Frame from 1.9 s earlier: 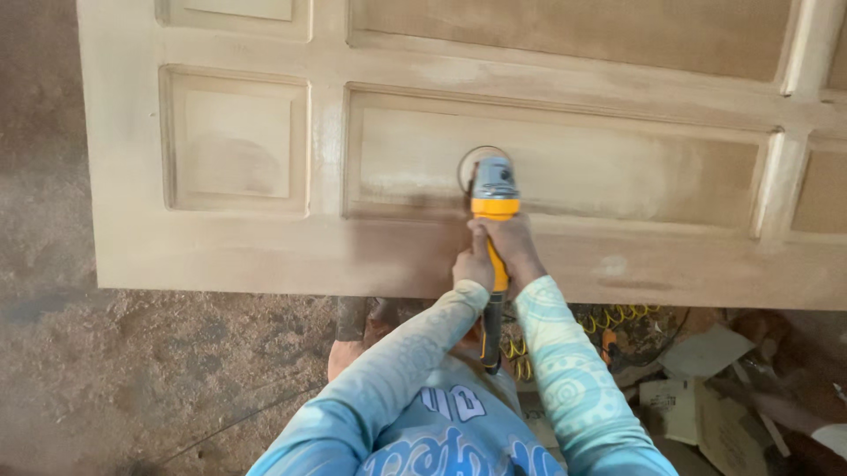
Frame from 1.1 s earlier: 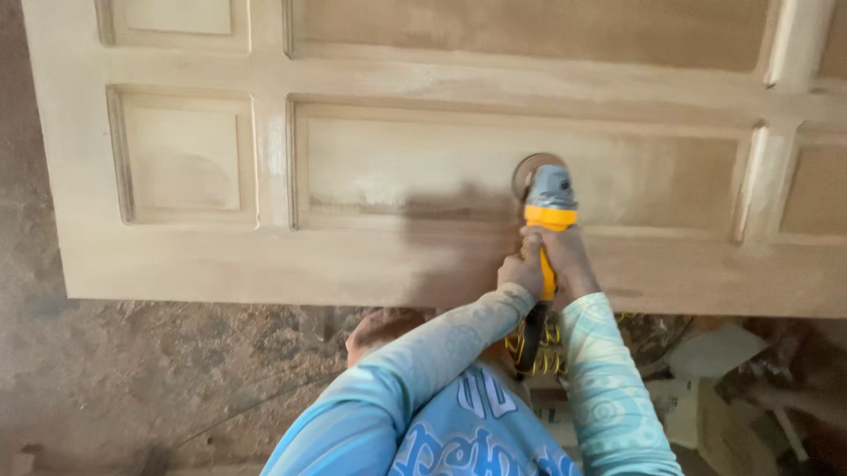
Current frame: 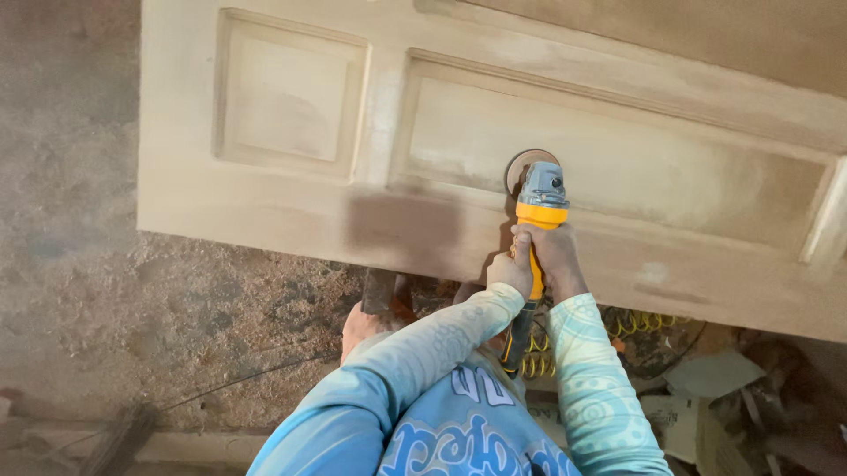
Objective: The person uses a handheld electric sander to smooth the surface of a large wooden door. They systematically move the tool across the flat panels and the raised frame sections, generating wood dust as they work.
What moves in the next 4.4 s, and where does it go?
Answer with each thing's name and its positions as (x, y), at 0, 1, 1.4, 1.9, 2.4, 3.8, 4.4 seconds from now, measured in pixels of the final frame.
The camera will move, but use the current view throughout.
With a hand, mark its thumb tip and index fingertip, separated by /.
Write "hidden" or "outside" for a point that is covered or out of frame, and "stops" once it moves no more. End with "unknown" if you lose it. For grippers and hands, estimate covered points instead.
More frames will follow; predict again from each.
yellow and gray electric disc sander: (541, 218) (450, 199) (457, 205) (568, 217) (486, 208) (605, 234) (534, 219)
left hand: (526, 233)/(519, 264) (434, 218)/(453, 248) (445, 224)/(466, 251) (551, 235)/(528, 263) (472, 227)/(493, 251) (591, 247)/(567, 275) (518, 236)/(520, 263)
right hand: (520, 225)/(518, 224) (424, 211)/(428, 205) (437, 219)/(442, 215) (541, 225)/(547, 220) (472, 221)/(475, 216) (583, 237)/(588, 233) (513, 228)/(517, 227)

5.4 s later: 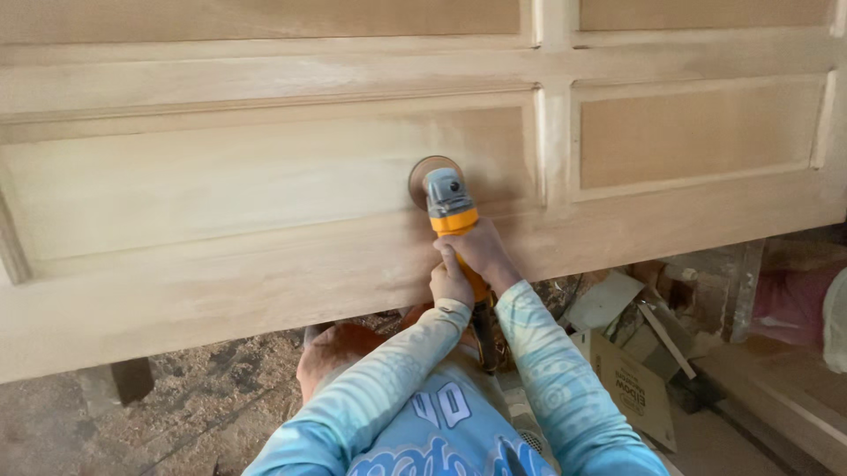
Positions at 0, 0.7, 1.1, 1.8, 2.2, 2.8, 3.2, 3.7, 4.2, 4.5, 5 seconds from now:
yellow and gray electric disc sander: (455, 223) (494, 223) (479, 223) (390, 228) (440, 221) (505, 192) (507, 178) (487, 180) (438, 178) (391, 183) (442, 185)
left hand: (444, 244)/(466, 263) (481, 242)/(485, 264) (464, 243)/(470, 263) (380, 253)/(416, 255) (427, 239)/(453, 256) (493, 209)/(496, 238) (494, 198)/(494, 225) (472, 200)/(474, 231) (426, 198)/(442, 230) (381, 206)/(414, 225) (430, 207)/(454, 230)
right hand: (438, 240)/(442, 235) (476, 235)/(481, 232) (456, 236)/(460, 228) (379, 246)/(387, 237) (426, 235)/(431, 228) (490, 203)/(493, 198) (488, 192)/(492, 188) (465, 193)/(470, 190) (419, 193)/(423, 189) (380, 198)/(384, 197) (430, 201)/(431, 197)

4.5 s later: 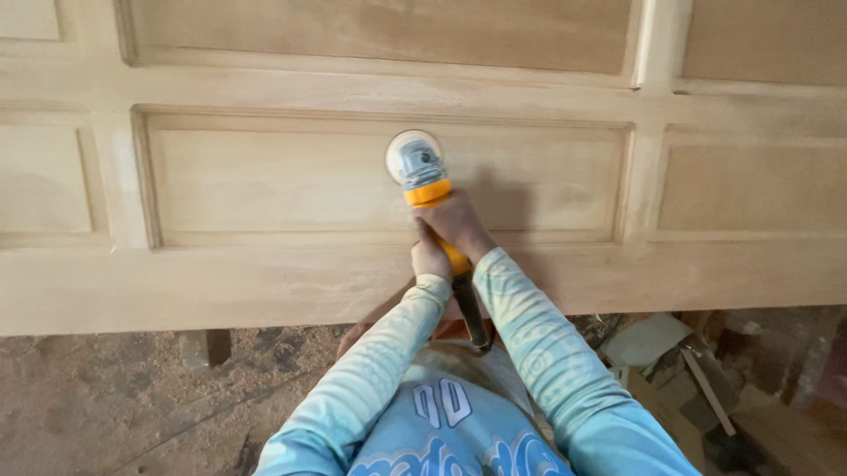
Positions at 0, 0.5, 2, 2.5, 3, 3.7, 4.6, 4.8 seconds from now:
yellow and gray electric disc sander: (429, 196) (478, 202) (544, 205) (470, 194) (419, 192) (526, 200) (538, 196) (488, 203)
left hand: (417, 218)/(447, 236) (465, 222)/(486, 245) (529, 222)/(521, 252) (456, 216)/(472, 243) (410, 215)/(440, 232) (509, 217)/(507, 248) (524, 222)/(519, 230) (492, 236)/(475, 227)
right hand: (417, 211)/(422, 210) (466, 218)/(468, 213) (521, 216)/(526, 213) (447, 209)/(452, 206) (408, 207)/(414, 205) (506, 213)/(509, 211) (521, 209)/(523, 208) (482, 216)/(487, 215)

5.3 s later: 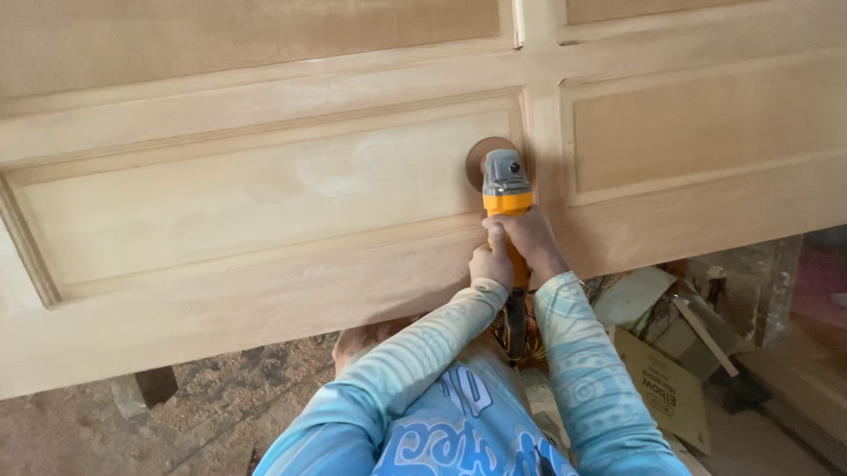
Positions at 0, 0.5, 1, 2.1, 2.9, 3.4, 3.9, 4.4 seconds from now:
yellow and gray electric disc sander: (508, 206) (505, 201) (438, 205) (519, 187) (499, 184) (478, 190) (371, 190) (417, 139)
left hand: (498, 225)/(503, 249) (493, 220)/(494, 247) (432, 230)/(443, 239) (507, 206)/(509, 232) (488, 207)/(495, 233) (467, 212)/(475, 241) (371, 216)/(394, 221) (404, 165)/(438, 182)
right hand: (489, 220)/(492, 214) (482, 214)/(487, 210) (419, 220)/(425, 216) (501, 199)/(503, 193) (482, 199)/(482, 192) (456, 208)/(460, 206) (347, 209)/(354, 205) (398, 158)/(401, 152)

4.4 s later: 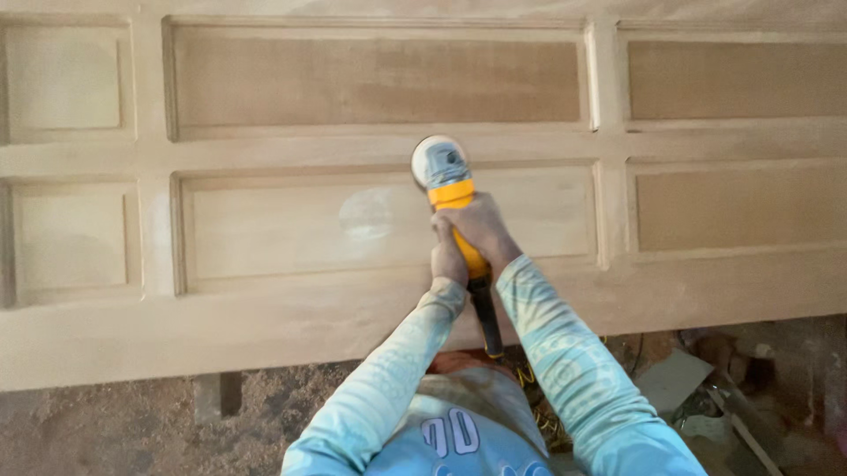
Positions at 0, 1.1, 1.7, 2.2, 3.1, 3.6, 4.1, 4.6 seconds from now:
yellow and gray electric disc sander: (453, 197) (536, 107) (424, 114) (321, 117) (386, 122) (463, 116) (544, 118) (596, 109)
left hand: (440, 219)/(467, 236) (524, 128)/(526, 171) (416, 139)/(427, 179) (321, 143)/(355, 173) (383, 144)/(413, 175) (458, 138)/(476, 174) (538, 140)/(534, 180) (587, 129)/(567, 173)
right hand: (438, 212)/(440, 207) (515, 122)/(517, 119) (400, 134)/(407, 130) (298, 139)/(303, 133) (367, 141)/(372, 135) (448, 134)/(452, 130) (527, 135)/(530, 131) (576, 124)/(578, 122)

